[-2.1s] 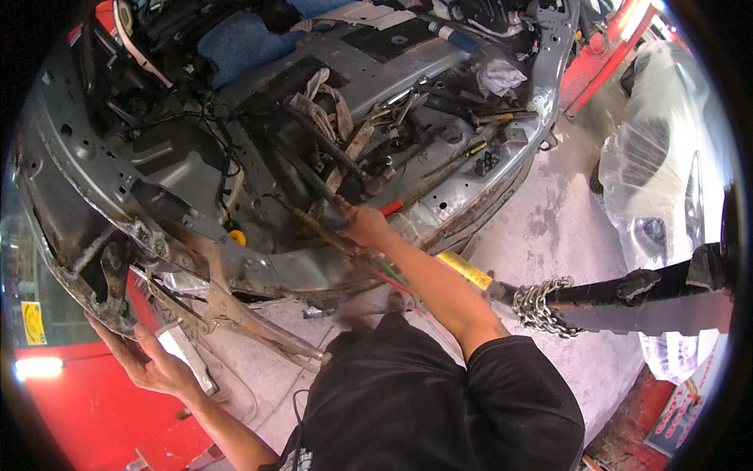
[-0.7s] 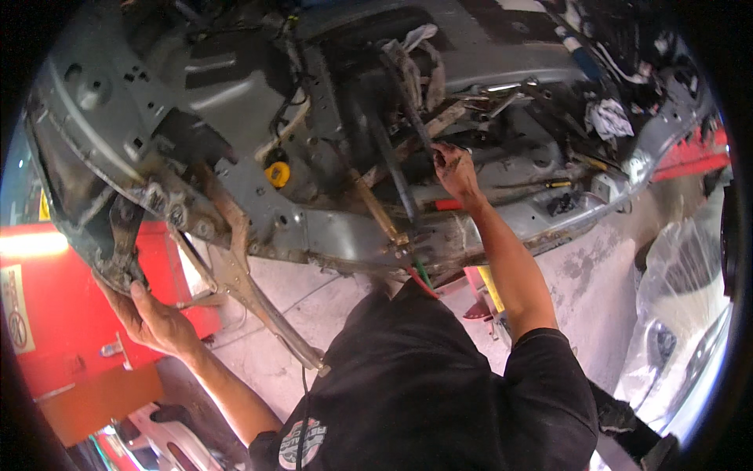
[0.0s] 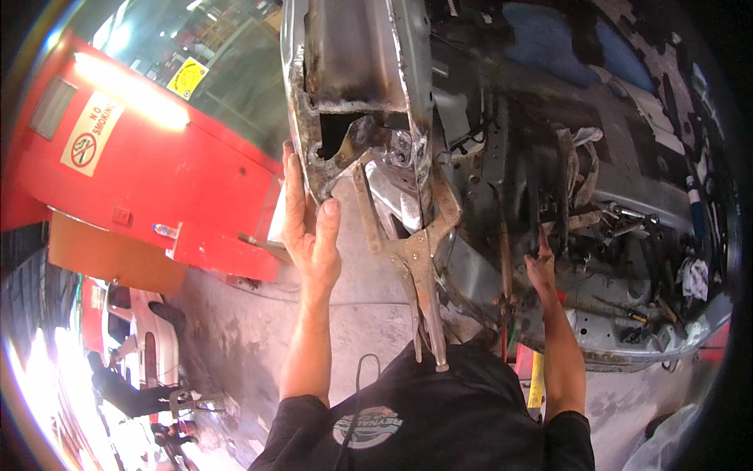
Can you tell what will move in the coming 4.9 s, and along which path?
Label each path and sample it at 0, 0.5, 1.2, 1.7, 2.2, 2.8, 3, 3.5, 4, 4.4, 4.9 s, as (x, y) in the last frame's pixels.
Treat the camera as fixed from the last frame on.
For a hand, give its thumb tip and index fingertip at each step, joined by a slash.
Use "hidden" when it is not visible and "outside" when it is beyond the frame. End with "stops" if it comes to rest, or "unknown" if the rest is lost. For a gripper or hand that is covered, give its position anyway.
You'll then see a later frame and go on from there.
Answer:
long flat steel pry bar: (532, 200) (560, 202) (541, 224) (542, 229) hidden hidden hidden hidden hidden hidden hidden
left hand: (335, 200)/(287, 156) (329, 199)/(286, 155) (322, 195)/(290, 146) (327, 208)/(297, 147) (342, 228)/(336, 187) (414, 380)/(422, 373) (413, 390)/(422, 383) (377, 368)/(384, 368) (383, 292)/(388, 292) (361, 188)/(355, 180) (373, 190)/(375, 177)
right hand: (524, 255)/(539, 229) (542, 290)/(561, 263) (545, 281)/(559, 263) (554, 272)/(562, 258) (387, 207)/(365, 165) (421, 183)/(408, 133) (428, 178)/(414, 130) (443, 191)/(482, 139) (427, 192)/(509, 134) (389, 158)/(381, 87) (391, 157)/(405, 116)

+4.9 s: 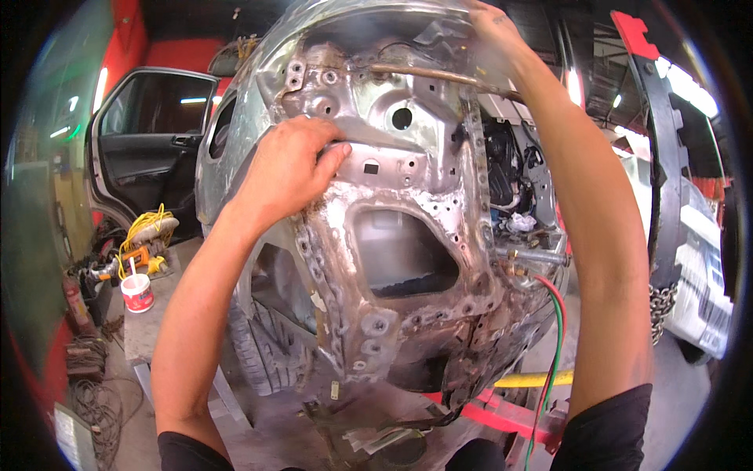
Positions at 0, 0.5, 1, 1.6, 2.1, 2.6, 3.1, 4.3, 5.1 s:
left hand: (341, 150)/(333, 141) (335, 140)/(332, 136) (336, 140)/(331, 138) (335, 142)/(328, 140) (338, 141)/(329, 137) (330, 142)/(326, 132) (306, 63)/(285, 33) (280, 66)/(287, 41) (282, 71)/(274, 43)
right hand: (449, 34)/(445, 27) (427, 27)/(427, 21) (427, 25)/(427, 19) (424, 26)/(425, 20) (426, 23)/(427, 18) (429, 17)/(431, 11) (455, 6)/outside (465, 6)/outside (454, 1)/outside

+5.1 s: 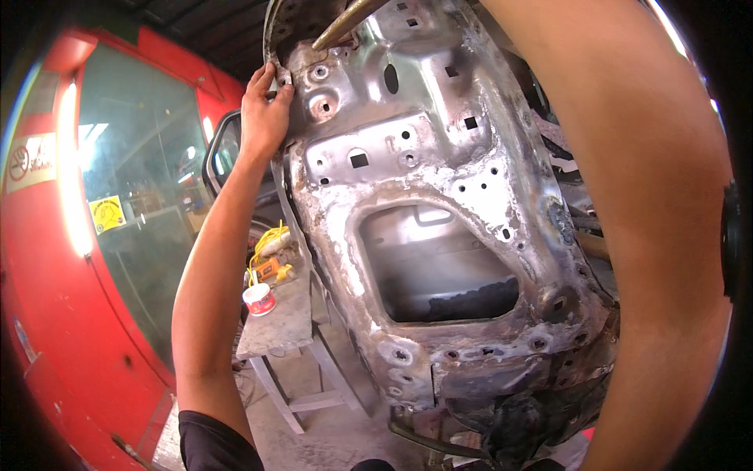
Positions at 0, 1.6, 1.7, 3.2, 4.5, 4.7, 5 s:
left hand: (288, 84)/(272, 63) (289, 108)/(281, 107) (288, 108)/(280, 107) (286, 159)/(281, 142) (307, 192)/(298, 166) stops

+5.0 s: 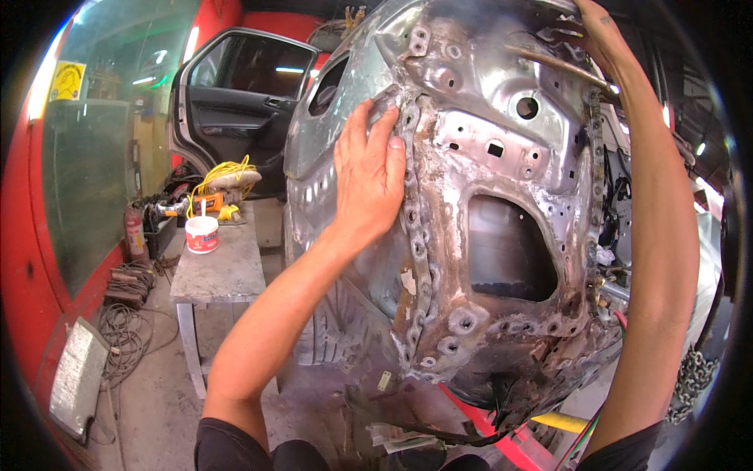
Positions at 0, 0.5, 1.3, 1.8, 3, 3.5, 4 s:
left hand: (403, 144)/(397, 112) (407, 135)/(410, 109) (407, 127)/(400, 102) (425, 165)/(405, 111) (421, 172)/(389, 117) (423, 204)/(392, 142) (400, 236)/(383, 211)

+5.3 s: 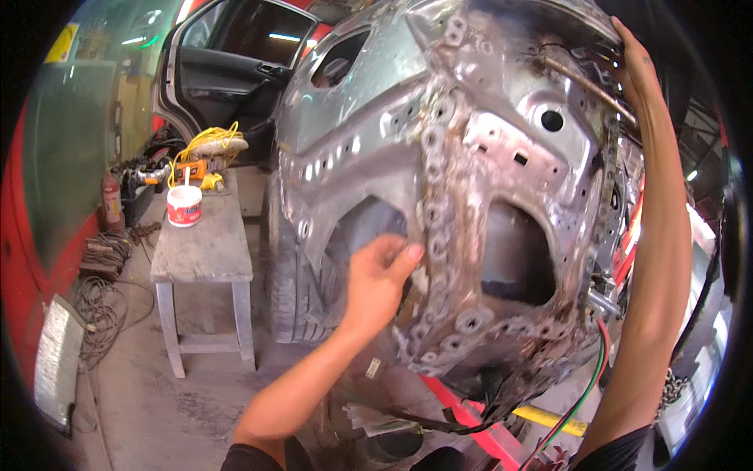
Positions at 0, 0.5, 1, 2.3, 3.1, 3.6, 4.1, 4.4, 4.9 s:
silver rear car door with black inner trim: (229, 73) (229, 73) (229, 73) (229, 73) (229, 73) (221, 48) (214, 25) (211, 13) (251, 28)
left hand: (410, 248)/(406, 253) (389, 291)/(393, 303) outside (74, 282)/(74, 292) (150, 75)/(145, 78) unknown
right hand: (608, 19)/(591, 22) (614, 59)/(608, 65) (617, 71)/(608, 70) (547, 34)/(576, 36) (358, 39)/(368, 22) (363, 39)/(376, 26) (355, 42)/(372, 27) stops

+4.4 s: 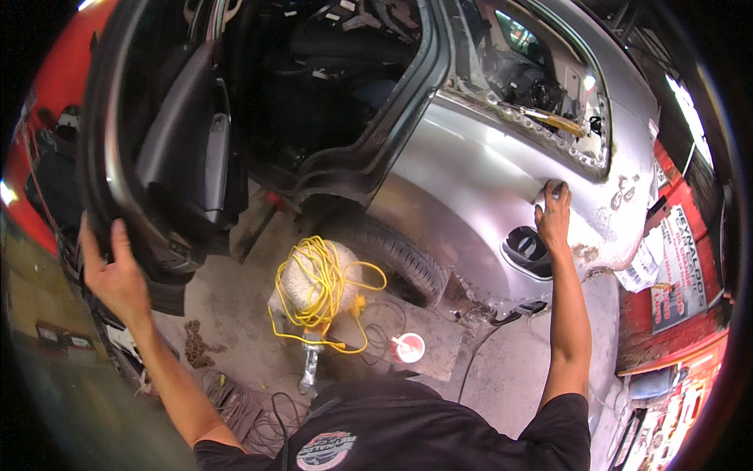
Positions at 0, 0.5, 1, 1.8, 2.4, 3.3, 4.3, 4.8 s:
silver rear car door with black inner trim: (159, 135) (314, 84) (367, 69) (321, 91) stops
left hand: (113, 221)/(89, 209) (349, 157)/(366, 120) (380, 139)/(376, 119) (357, 132)/(345, 112) (352, 139)/(346, 112) (421, 362)/(425, 352) (461, 190)/(454, 164) (453, 173)/(445, 138)
right hand: (540, 209)/(551, 181) (544, 214)/(553, 184) (539, 215)/(549, 186) (547, 219)/(551, 183) (549, 219)/(552, 182) (538, 228)/(543, 195) (451, 421)/(451, 416) (450, 407)/(450, 402)

